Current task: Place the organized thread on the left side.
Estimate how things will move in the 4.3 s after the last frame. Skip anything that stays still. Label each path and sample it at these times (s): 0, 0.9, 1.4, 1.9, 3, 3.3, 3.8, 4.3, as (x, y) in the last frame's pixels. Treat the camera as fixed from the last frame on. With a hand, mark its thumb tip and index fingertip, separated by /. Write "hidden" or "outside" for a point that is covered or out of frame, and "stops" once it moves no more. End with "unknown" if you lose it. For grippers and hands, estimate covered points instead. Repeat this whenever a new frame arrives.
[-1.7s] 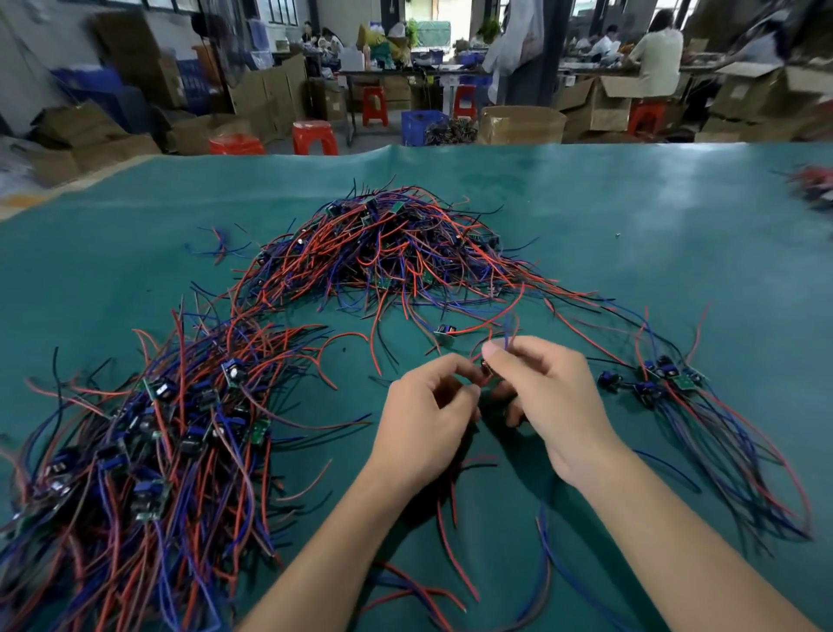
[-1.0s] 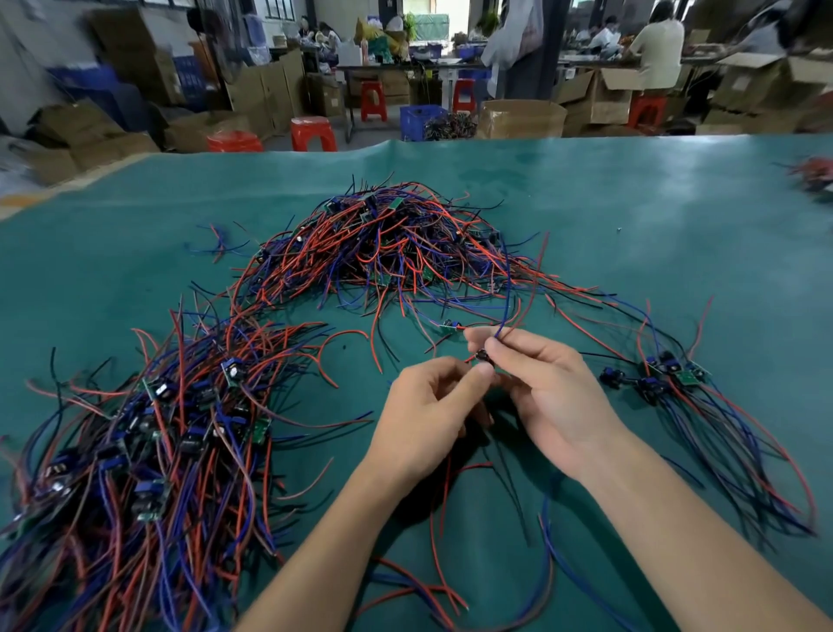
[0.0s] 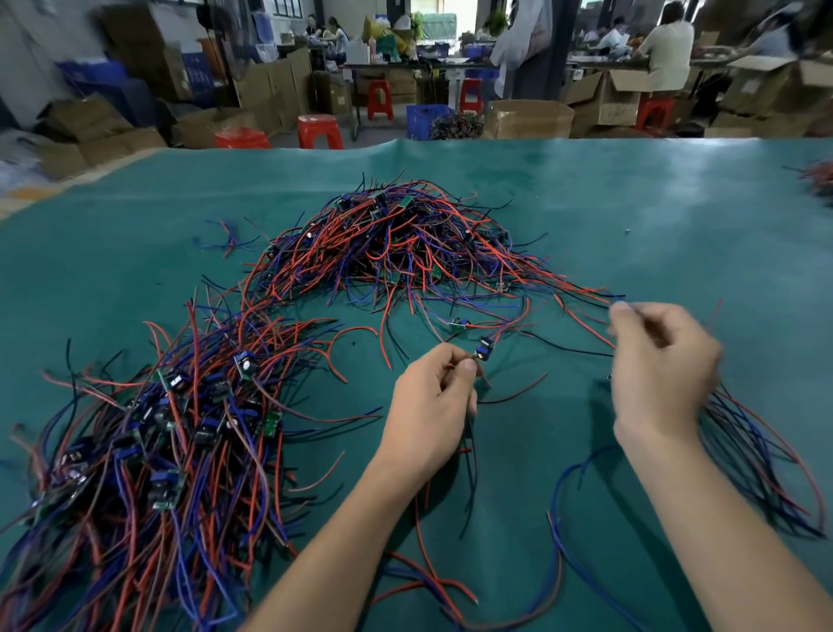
small circuit board with colored wires: (484, 348) (690, 249) (176, 433) stops
small circuit board with colored wires: hidden hidden hidden (491, 278) (460, 329) (467, 329) (460, 324) (463, 333)
left hand: (465, 362)/(477, 378) (486, 382)/(500, 394) (477, 384)/(494, 402) (481, 377)/(494, 388) (459, 355)/(480, 364) (465, 355)/(485, 365) (456, 346)/(473, 364) (454, 343)/(475, 383)
right hand: (622, 302)/(610, 319) (689, 225)/(671, 257) (317, 277)/(350, 300) (495, 283)/(484, 280) (490, 360)/(490, 368) (495, 370)/(487, 362) (485, 372)/(480, 383) (496, 348)/(487, 367)

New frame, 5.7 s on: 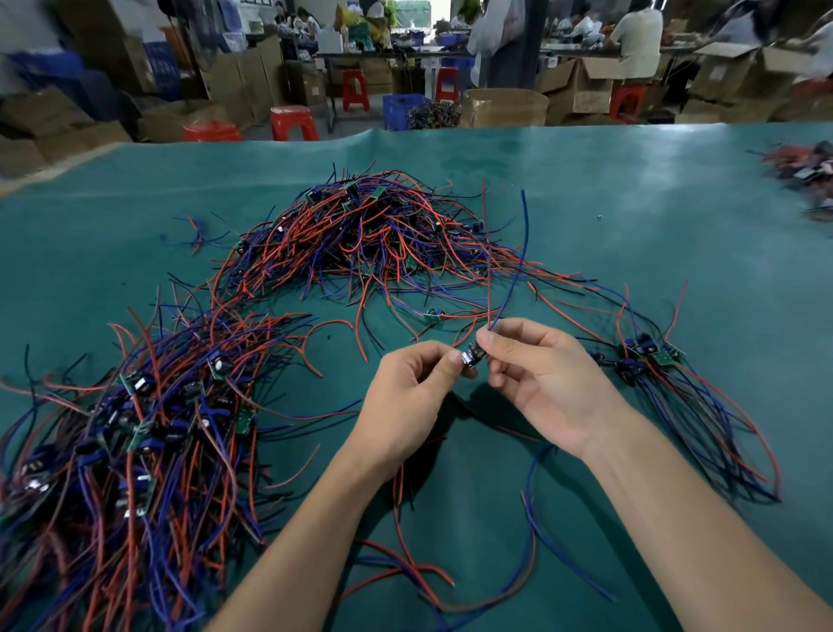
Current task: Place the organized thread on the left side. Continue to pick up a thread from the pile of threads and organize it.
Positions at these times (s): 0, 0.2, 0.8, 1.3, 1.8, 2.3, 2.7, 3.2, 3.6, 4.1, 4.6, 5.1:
small circuit board with colored wires: (472, 354) (477, 360) (488, 367) (462, 341) (612, 249) (186, 374) stops
small circuit board with colored wires: (433, 317) (433, 317) (433, 317) (433, 317) (433, 317) (440, 319) (445, 321) (433, 337) (451, 339) (482, 343) (464, 331) (499, 300)
left hand: (457, 349)/(471, 377) (463, 354)/(472, 384) (471, 365)/(473, 395) (442, 348)/(456, 370) (475, 368)/(480, 396) (444, 384)/(459, 376) (441, 354)/(448, 369) (434, 333)/(447, 366) (449, 342)/(464, 363) (463, 352)/(481, 367) (436, 339)/(458, 352) (453, 348)/(470, 368)
right hand: (480, 343)/(486, 336) (480, 347)/(485, 334) (558, 301)/(581, 306) (477, 329)/(479, 344) (605, 240)/(619, 247) (241, 287)/(281, 308) (435, 321)/(435, 316) (440, 325)/(431, 332) (452, 327)/(445, 335) (505, 300)/(509, 316) (664, 283)/(656, 293) (491, 299)/(496, 305)

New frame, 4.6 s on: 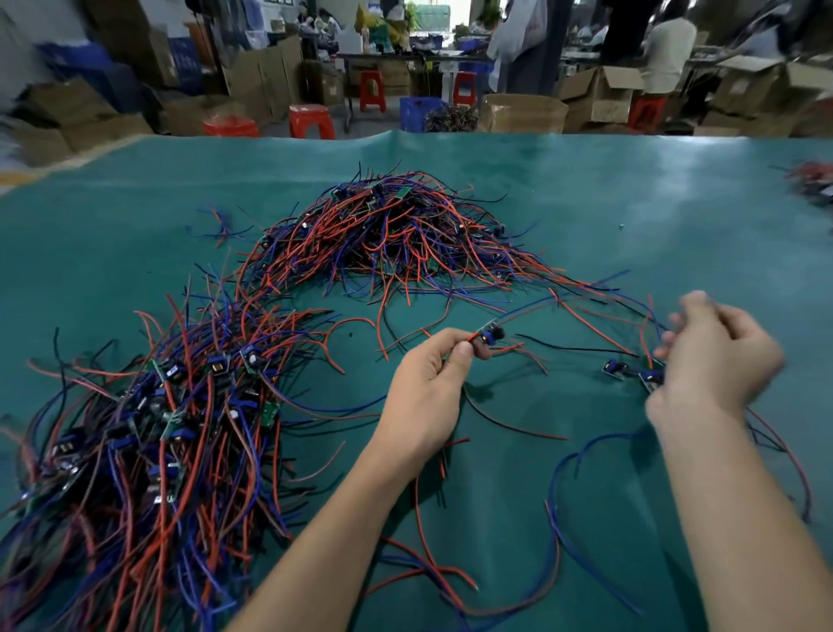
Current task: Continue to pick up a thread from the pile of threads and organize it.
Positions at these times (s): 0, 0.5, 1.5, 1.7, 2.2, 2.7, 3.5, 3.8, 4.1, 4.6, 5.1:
small circuit board with colored wires: (491, 334) (529, 304) (181, 436) stops
small circuit board with colored wires: hidden hidden hidden hidden hidden (421, 265) (454, 317) (491, 331) (496, 341) (506, 349) (482, 332)
left hand: (462, 341)/(483, 355) (478, 350)/(495, 371) (486, 364)/(490, 367) (483, 363)/(490, 361) (476, 365)/(489, 369) (472, 359)/(482, 358) (463, 339)/(478, 363) (480, 355)/(505, 364) (484, 359)/(499, 387) (485, 365)/(495, 388) (465, 348)/(485, 363)
right hand: (694, 295)/(686, 305) (520, 303)/(524, 310) (399, 290)/(425, 275) (451, 305)/(463, 301) (454, 297)/(475, 298) (499, 270)/(507, 273) (467, 405)/(483, 394) (506, 323)/(505, 329) (511, 337)/(502, 331) (564, 304)/(560, 321) (665, 298)/(655, 305)

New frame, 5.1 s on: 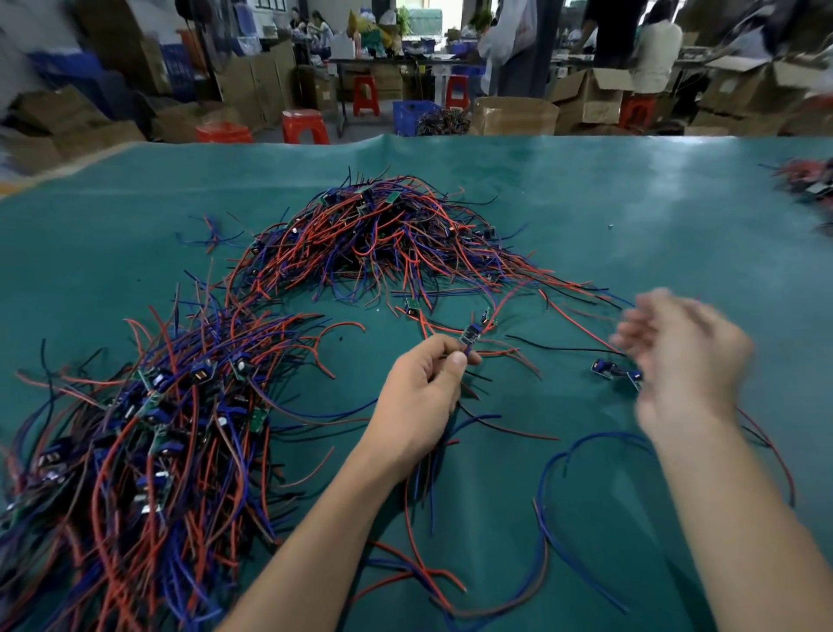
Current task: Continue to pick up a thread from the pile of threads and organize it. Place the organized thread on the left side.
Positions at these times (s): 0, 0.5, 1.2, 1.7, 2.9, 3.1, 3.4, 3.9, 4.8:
small circuit board with colored wires: (471, 334) (531, 316) (227, 331) (192, 407) stops
small circuit board with colored wires: (411, 313) (411, 313) (421, 301) (426, 294) (491, 358) (498, 365) (469, 344) (483, 337) hidden
left hand: (454, 350)/(474, 364) (478, 370)/(493, 391) (455, 399)/(464, 373) (460, 359)/(463, 371) (477, 361)/(479, 395) (484, 367)/(485, 399) (454, 348)/(469, 375) (470, 361)/(476, 395) (477, 379)/(483, 403)
right hand: (650, 297)/(640, 304) (507, 322)/(521, 337) (205, 285)/(283, 340) (427, 294)/(420, 287) (514, 313)/(516, 326) (579, 288)/(576, 300) (629, 290)/(619, 310) (481, 330)/(482, 342) (275, 247)/(329, 284)

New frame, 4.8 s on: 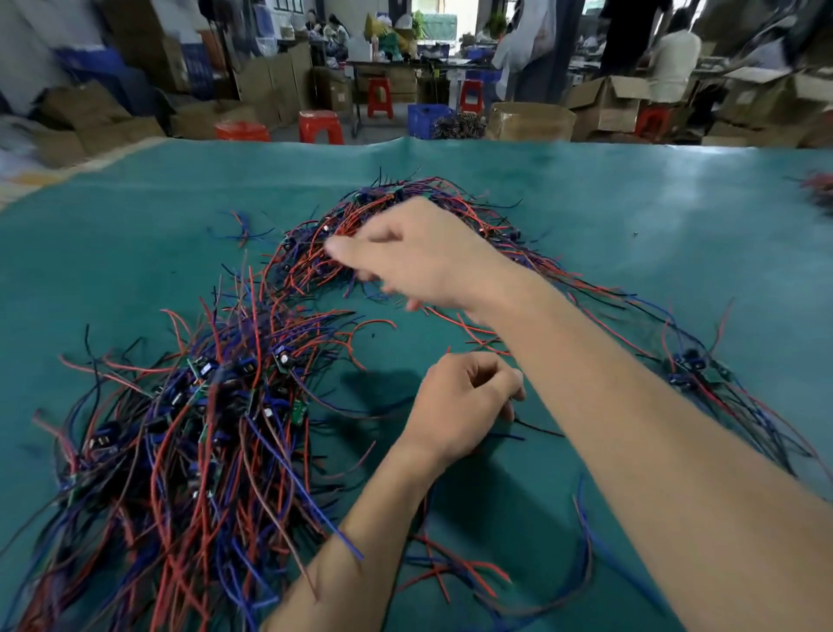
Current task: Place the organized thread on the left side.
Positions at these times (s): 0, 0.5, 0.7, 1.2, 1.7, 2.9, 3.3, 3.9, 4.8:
small circuit board with colored wires: hidden (555, 310) (593, 286) (514, 352) (525, 356) (522, 342) (688, 234) (270, 342) (270, 342)
left hand: (515, 380)/(520, 403) (516, 376)/(520, 397) (510, 375)/(520, 374) (516, 368)/(526, 374) (512, 365)/(523, 384) (516, 362)/(524, 379) (524, 382)/(529, 398) (526, 378)/(522, 385) (517, 379)/(523, 390)
right hand: (326, 243)/(372, 281) (546, 309)/(550, 296) (592, 279)/(596, 266) (516, 335)/(525, 337) (538, 327)/(540, 345) (522, 335)/(534, 320) (701, 219)/(723, 218) (346, 335)/(333, 330) (528, 297)/(521, 275)

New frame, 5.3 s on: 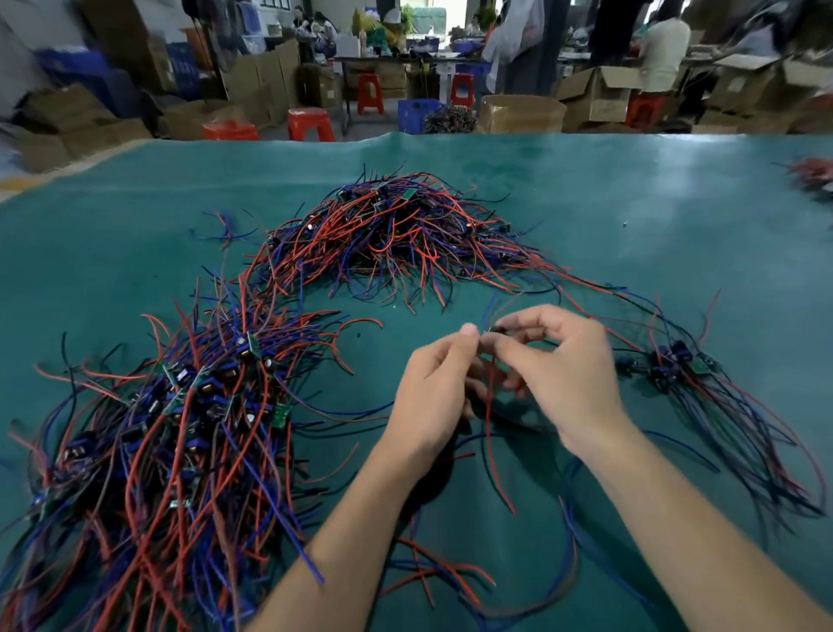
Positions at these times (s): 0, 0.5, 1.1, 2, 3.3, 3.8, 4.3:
small circuit board with colored wires: (492, 335) (481, 341) (514, 358) (491, 334) (179, 421) stops
small circuit board with colored wires: hidden hidden hidden hidden hidden (450, 271) (464, 322)
left hand: (474, 326)/(503, 355) (474, 352)/(501, 351) (507, 362)/(517, 387) (481, 343)/(493, 369) (485, 360)/(505, 372) (482, 359)/(501, 368) (470, 333)/(485, 347)
right hand: (488, 336)/(498, 329) (494, 331)/(493, 334) (534, 311)/(541, 330) (481, 345)/(486, 343) (429, 293)/(420, 282) (487, 282)/(471, 277) (517, 358)/(521, 343)

